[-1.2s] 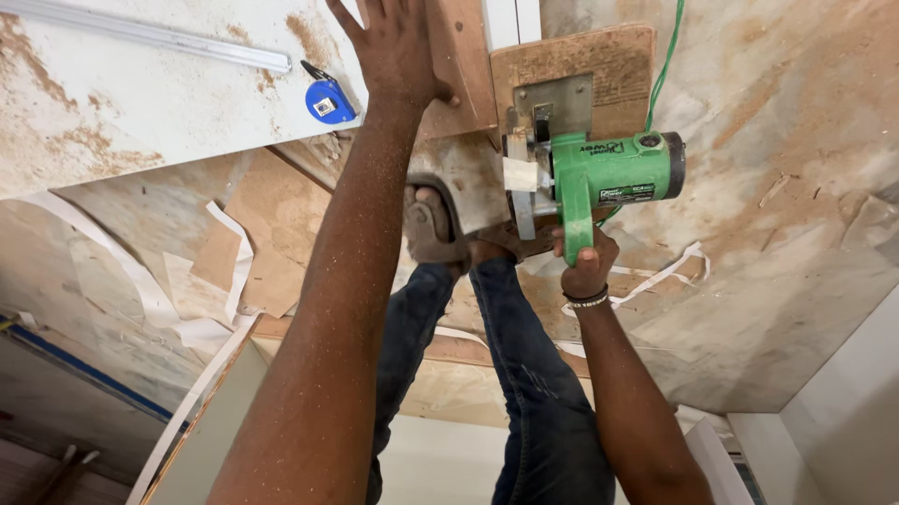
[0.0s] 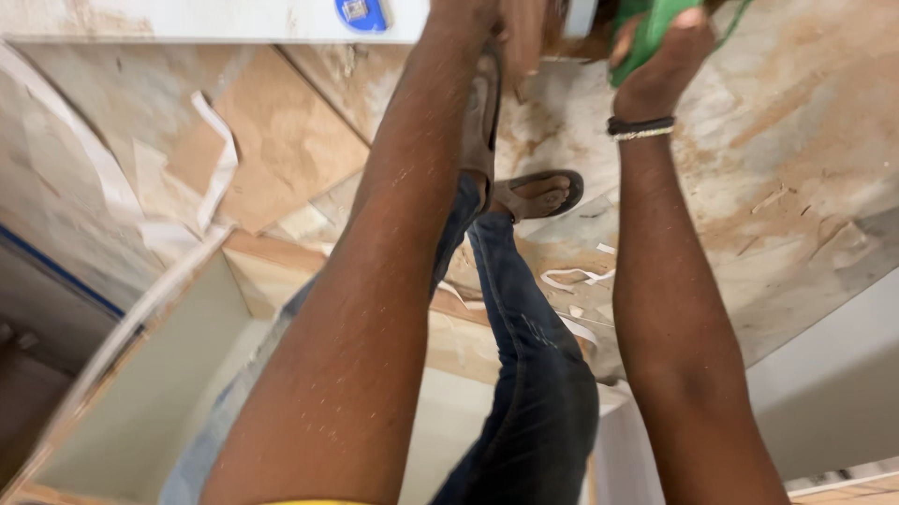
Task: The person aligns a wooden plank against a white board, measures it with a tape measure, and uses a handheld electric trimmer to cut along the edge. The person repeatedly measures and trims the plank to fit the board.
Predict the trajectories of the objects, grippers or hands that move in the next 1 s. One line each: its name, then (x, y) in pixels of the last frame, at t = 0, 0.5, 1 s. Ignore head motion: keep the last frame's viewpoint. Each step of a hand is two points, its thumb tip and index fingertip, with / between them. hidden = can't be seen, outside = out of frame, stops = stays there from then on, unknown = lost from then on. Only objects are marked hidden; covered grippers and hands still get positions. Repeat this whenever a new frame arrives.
green handheld electric trimmer saw: (643, 20) (645, 5) outside
right hand: (699, 21)/(642, 23) outside outside

